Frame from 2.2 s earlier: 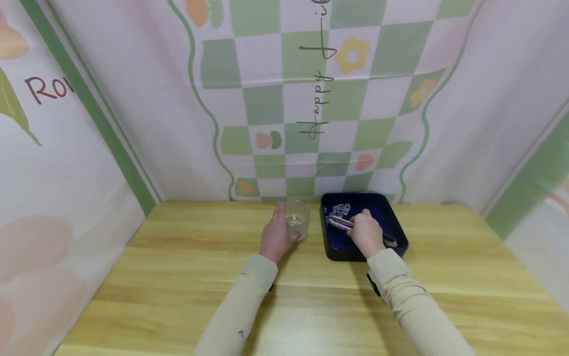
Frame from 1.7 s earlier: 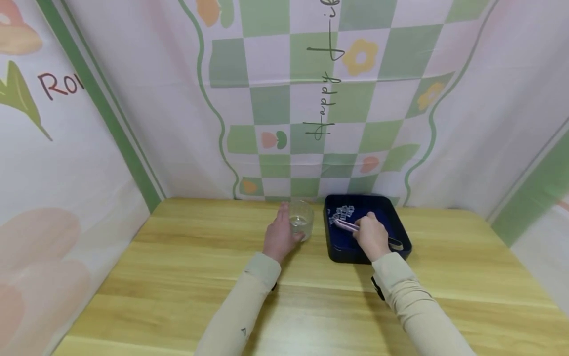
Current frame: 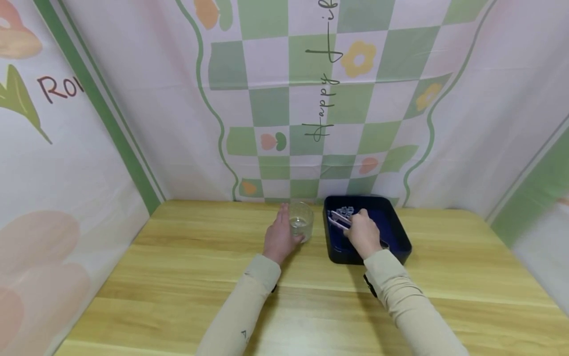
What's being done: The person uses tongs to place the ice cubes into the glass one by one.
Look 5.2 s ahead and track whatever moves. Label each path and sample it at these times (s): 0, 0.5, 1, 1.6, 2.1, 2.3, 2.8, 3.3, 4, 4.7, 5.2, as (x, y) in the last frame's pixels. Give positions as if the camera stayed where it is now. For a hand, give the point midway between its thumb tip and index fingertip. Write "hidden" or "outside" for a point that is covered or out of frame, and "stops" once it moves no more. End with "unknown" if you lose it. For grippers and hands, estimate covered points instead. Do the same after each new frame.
pink-tipped metal tongs: (345, 222) (346, 226) (346, 225) (349, 224) (355, 217) (355, 214) (336, 211) (323, 218) (323, 217) (352, 213) (356, 227)
clear ice cube: hidden (336, 219) (333, 220) (333, 220) (336, 212) (334, 207) (314, 204) (303, 214) hidden hidden hidden
right hand: (359, 228) (361, 229) (360, 228) (363, 227) (369, 220) (368, 215) (349, 214) (337, 221) (336, 220) (364, 216) (369, 230)

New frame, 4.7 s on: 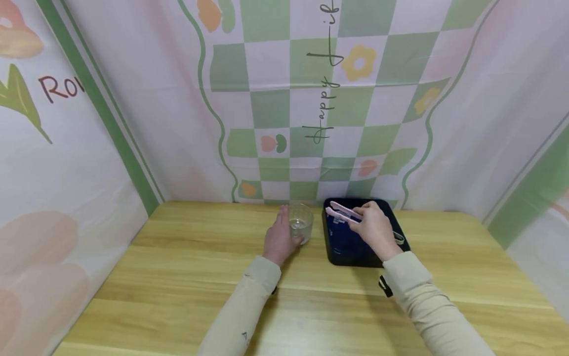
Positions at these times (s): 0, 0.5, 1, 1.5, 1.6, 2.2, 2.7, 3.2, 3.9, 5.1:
pink-tipped metal tongs: (351, 215) (355, 229) (351, 234) (349, 234) (349, 234) (352, 232) (356, 228) (355, 219) (337, 214) (326, 220)
clear ice cube: hidden hidden (333, 230) (332, 230) (332, 230) (333, 228) (336, 223) (333, 213) (315, 208) (305, 216)
right hand: (364, 218) (368, 231) (364, 237) (362, 237) (362, 237) (364, 235) (370, 232) (368, 221) (349, 217) (339, 222)

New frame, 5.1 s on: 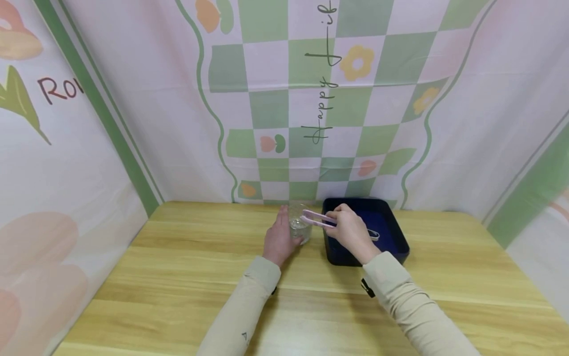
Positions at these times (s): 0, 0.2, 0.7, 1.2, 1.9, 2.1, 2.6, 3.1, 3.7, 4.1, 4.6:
pink-tipped metal tongs: (325, 221) (328, 216) (349, 211) (355, 219) (351, 224) stops
right hand: (338, 222) (343, 218) (363, 215) (369, 224) (367, 228) stops

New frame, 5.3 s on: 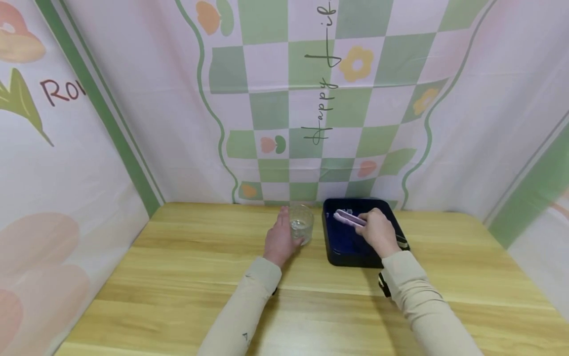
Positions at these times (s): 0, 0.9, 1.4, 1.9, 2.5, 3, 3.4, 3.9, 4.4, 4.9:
pink-tipped metal tongs: (356, 221) (333, 213) (323, 219) (322, 220) (322, 218) (335, 209) (352, 211) (359, 218) (357, 221) (354, 224)
clear ice cube: (337, 214) (311, 206) (302, 213) (302, 215) hidden hidden hidden hidden hidden hidden
right hand: (370, 224) (345, 216) (337, 221) (336, 222) (336, 221) (348, 213) (366, 214) (374, 222) (373, 225) (371, 230)

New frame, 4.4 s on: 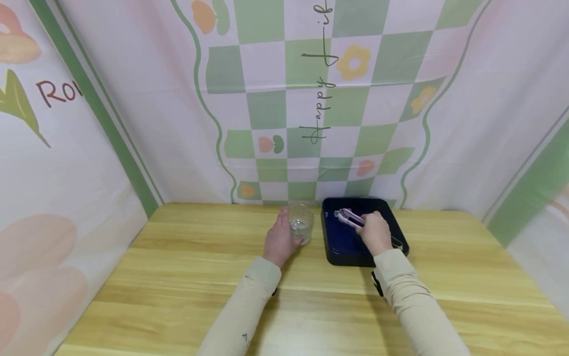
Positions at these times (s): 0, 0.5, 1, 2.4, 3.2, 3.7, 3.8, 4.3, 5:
pink-tipped metal tongs: (356, 221) (353, 223) (353, 226) (349, 211) (324, 216) (321, 219) (321, 219) (326, 215) (357, 203)
clear ice cube: (341, 218) (340, 219) (339, 220) (330, 205) (303, 211) (301, 214) (301, 214) hidden hidden
right hand: (372, 225) (369, 229) (369, 231) (363, 215) (338, 219) (335, 223) (335, 223) (339, 217) (371, 209)

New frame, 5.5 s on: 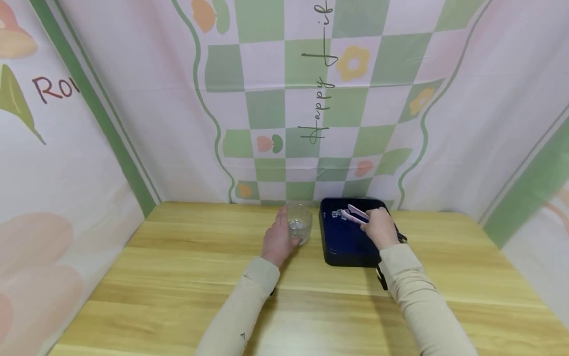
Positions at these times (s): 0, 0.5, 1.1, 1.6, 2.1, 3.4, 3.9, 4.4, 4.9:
pink-tipped metal tongs: (360, 216) (362, 223) (356, 221) (355, 223) (353, 223) (354, 216) (335, 209) (322, 215) (320, 219)
clear ice cube: (345, 214) (345, 214) (345, 214) (341, 216) (340, 217) (336, 208) (313, 201) (301, 210) (300, 214)
right hand: (376, 223) (379, 228) (374, 226) (372, 228) (369, 229) (368, 219) (349, 212) (336, 219) (336, 223)

